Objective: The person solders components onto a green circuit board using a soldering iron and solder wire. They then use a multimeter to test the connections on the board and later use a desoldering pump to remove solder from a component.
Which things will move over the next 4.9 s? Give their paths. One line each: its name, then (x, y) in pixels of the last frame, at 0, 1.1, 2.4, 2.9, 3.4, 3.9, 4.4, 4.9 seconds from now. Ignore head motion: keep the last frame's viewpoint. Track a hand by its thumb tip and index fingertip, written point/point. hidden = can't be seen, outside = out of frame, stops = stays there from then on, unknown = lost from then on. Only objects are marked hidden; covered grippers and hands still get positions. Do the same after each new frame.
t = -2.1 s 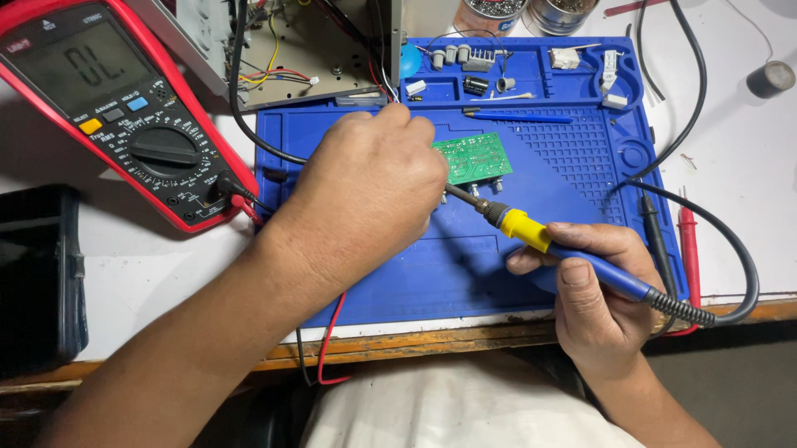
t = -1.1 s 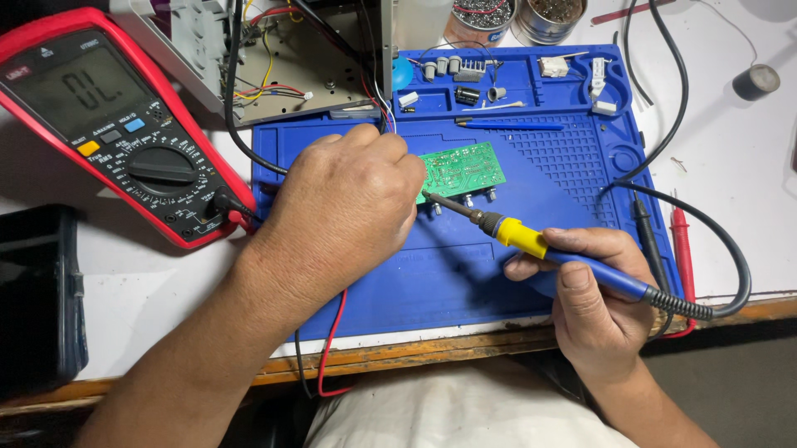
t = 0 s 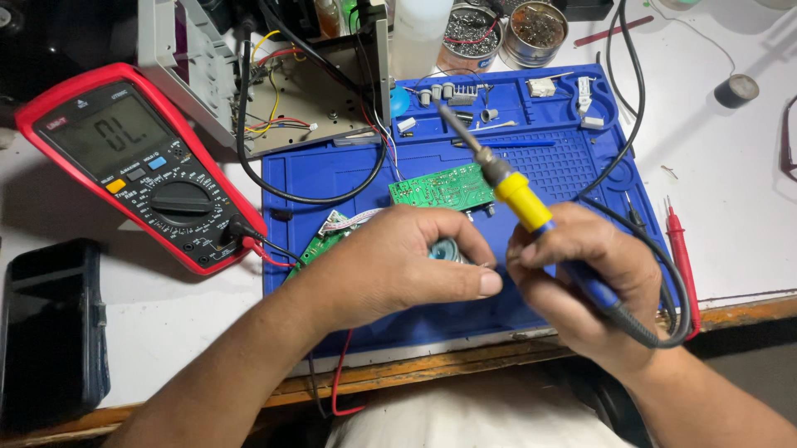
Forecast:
blue and yellow soldering iron: (536, 218) (547, 206) (545, 170) (517, 126) (550, 208) (524, 221) (516, 228) (510, 226)
light blue spool of solder wire: (443, 251) (370, 184) hidden hidden hidden hidden hidden hidden
green circuit board with four metal knobs: (442, 190) (442, 190) (451, 190) (457, 171) (437, 171) stops
left hand: (493, 284)/(482, 282) (370, 207)/(388, 200) (430, 227)/(417, 190) (411, 126)/(383, 187) (402, 120)/(371, 164) (400, 121)/(380, 170) stops
right hand: (521, 275)/(536, 269) (565, 215)/(553, 203) (527, 222)/(528, 197) (483, 209)/(494, 153) (567, 235)/(551, 201) (545, 236)/(534, 222) (536, 250)/(523, 234) (525, 242)/(517, 231)

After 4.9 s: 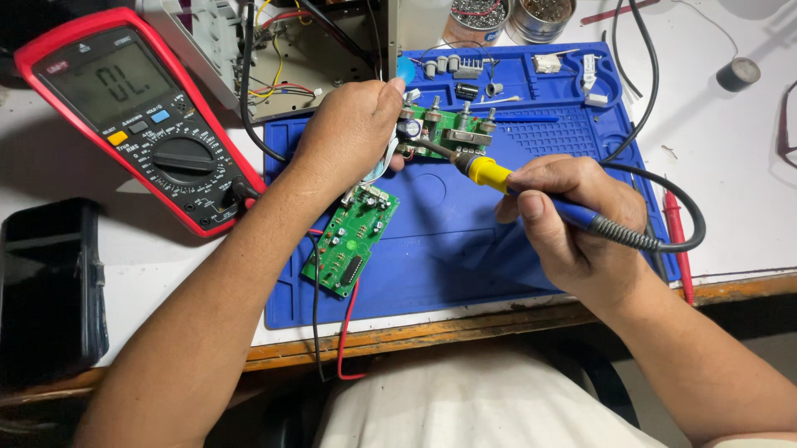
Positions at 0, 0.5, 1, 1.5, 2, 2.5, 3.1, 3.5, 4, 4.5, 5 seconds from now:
blue and yellow soldering iron: (517, 185) (592, 210) (569, 202) (565, 207) (556, 204) (556, 205) (557, 204) (569, 196) (580, 204) (570, 211) (565, 212)
light blue spool of solder wire: hidden hidden hidden (368, 165) (367, 159) (382, 136) (390, 143) (383, 134) (403, 169) (404, 176) (405, 177)
green circuit board with four metal knobs: (445, 134) (455, 151) (462, 173) (460, 172) (460, 172) (460, 172) (460, 172) (460, 172) (463, 179) stops
left hand: (403, 88)/(385, 139) (417, 129)/(399, 147) (422, 213)/(424, 163) (382, 195)/(372, 166) (372, 179)/(344, 175) (374, 131)/(380, 130) (428, 155)/(410, 177) (421, 157)/(408, 154) (419, 204)/(414, 167) (418, 214)/(413, 177) (416, 216)/(416, 175)
right hand: (531, 200)/(523, 191) (626, 237)/(599, 217) (602, 222)/(592, 204) (596, 224)/(584, 210) (586, 223)/(574, 209) (587, 221)/(572, 208) (584, 222)/(573, 207) (602, 212)/(586, 200) (617, 220)/(602, 210) (596, 223)/(591, 213) (590, 227)/(583, 216)

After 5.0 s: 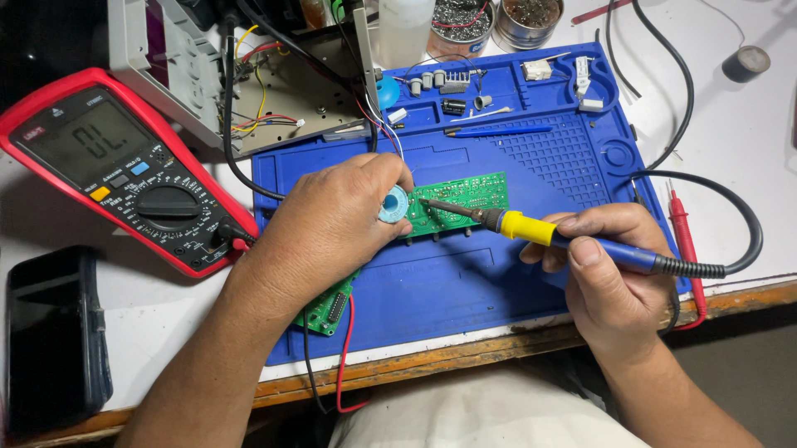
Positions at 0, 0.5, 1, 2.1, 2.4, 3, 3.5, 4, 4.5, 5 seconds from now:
blue and yellow soldering iron: (555, 235) (554, 236) (555, 234) (552, 233) (553, 233) (550, 229) (549, 228) (543, 222) stops
light blue spool of solder wire: (391, 204) (383, 193) (385, 193) (383, 191) (385, 194) (383, 183) (383, 181) (390, 182) (392, 196) (404, 196)
green circuit board with four metal knobs: (453, 204) (451, 200) (451, 199) (453, 197) (453, 198) (453, 195) (451, 194) (453, 187) stops
left hand: (406, 242)/(402, 202) (387, 219)/(402, 194) (388, 220)/(405, 197) (387, 216)/(406, 187) (389, 216)/(408, 194) (395, 209)/(407, 171) (396, 205)/(402, 183) (390, 205)/(400, 178) (384, 215)/(397, 198) (391, 212)/(402, 199)
right hand: (582, 252)/(576, 238) (580, 253)/(575, 241) (581, 251)/(576, 237) (575, 250)/(569, 236) (575, 249)/(569, 236) (574, 247)/(567, 233) (574, 245)/(568, 232) (569, 236)/(563, 223) stops

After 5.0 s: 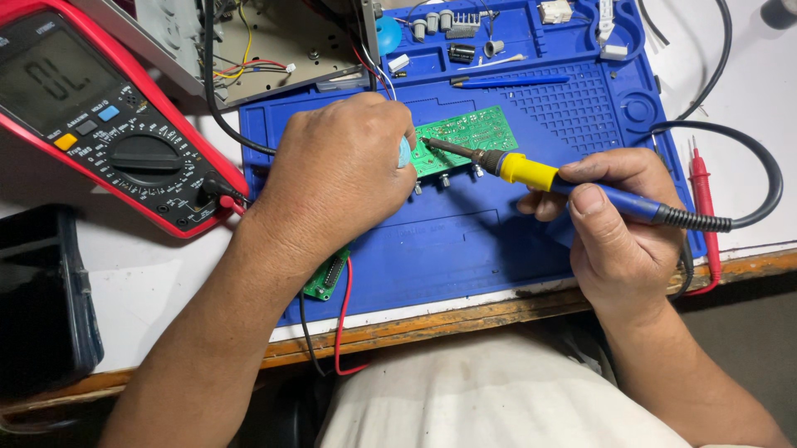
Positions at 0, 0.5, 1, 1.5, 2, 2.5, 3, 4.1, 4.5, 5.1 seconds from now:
blue and yellow soldering iron: (555, 180) (555, 180) (554, 180) (555, 180) (561, 183) (557, 187) (564, 191) (618, 199) (616, 197) (694, 175)
light blue spool of solder wire: (403, 152) (410, 151) (413, 148) (396, 131) (388, 149) (390, 153) (391, 155) (385, 160) (385, 158) (362, 126)
left hand: (390, 169)/(402, 155) (392, 168)/(406, 158) (393, 163)/(403, 154) (392, 150)/(402, 134) (420, 184)/(401, 142) (420, 186)/(403, 145) (419, 188)/(402, 148) (413, 198)/(400, 150) (414, 194)/(404, 146) (414, 160)/(381, 126)
right hand: (584, 197)/(580, 183) (582, 198)/(579, 183) (583, 198)/(578, 183) (581, 197)/(577, 184) (590, 200)/(582, 187) (583, 208)/(576, 193) (593, 216)/(588, 197) (656, 232)/(644, 208) (654, 228)/(643, 204) (752, 198)/(721, 169)

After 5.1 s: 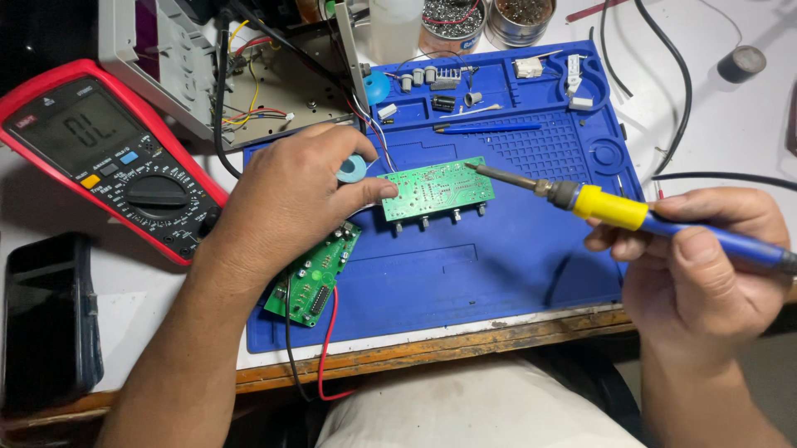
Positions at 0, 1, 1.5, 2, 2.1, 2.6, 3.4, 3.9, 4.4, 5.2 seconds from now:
light blue spool of solder wire: (351, 168) (565, 199) stops
red digital multimeter: (120, 167) (120, 167) (120, 167) (120, 167) (120, 167) (143, 165) (156, 155) (162, 146) (145, 159) (122, 176)
black multimeter probe: (627, 242) (627, 242) (627, 242) (627, 242) (627, 242) (627, 242) (627, 242) (627, 242) (627, 242) (659, 313)
red multimeter probe: (663, 238) (663, 238) (663, 238) (663, 238) (663, 238) (663, 238) (663, 238) (663, 238) (663, 238) (684, 253)
left hand: (397, 198)/(370, 167) (550, 329)/(577, 277) (342, 447)/(327, 395) (92, 251)/(5, 214) (119, 240)/outside (197, 263)/(130, 203) (201, 257)/(132, 205) (185, 251)/(149, 227) (274, 323)/(262, 264) (637, 285)/(641, 285)

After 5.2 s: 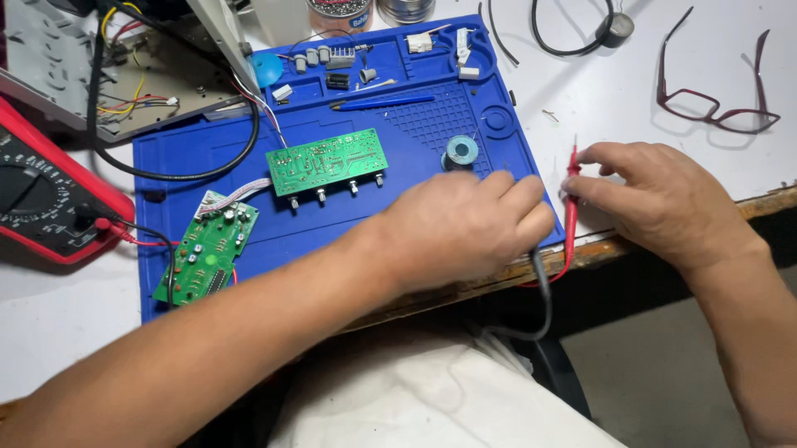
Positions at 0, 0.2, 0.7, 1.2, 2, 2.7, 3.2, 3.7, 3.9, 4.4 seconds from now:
black multimeter probe: (533, 249) (398, 288) (314, 323) (196, 220) (219, 153) (226, 152) (219, 150) (211, 148) stops
red multimeter probe: (572, 199) (595, 190) (419, 279) (377, 165) (363, 153) (364, 182) (364, 185) (357, 187) stops
left hand: (514, 226)/(517, 225) (410, 278)/(420, 262) (340, 309)/(340, 305) (242, 199)/(250, 171) (270, 164)/(266, 141) (276, 164)/(278, 153) (271, 160)/(276, 151) (263, 157)/(266, 154) stops
right hand: (588, 196)/(574, 187) (619, 176)/(617, 166) (416, 309)/(389, 263) (359, 185)/(349, 163) (335, 182)/(323, 136) (344, 191)/(338, 171) (347, 195)/(338, 174) (337, 196)/(328, 178) stops

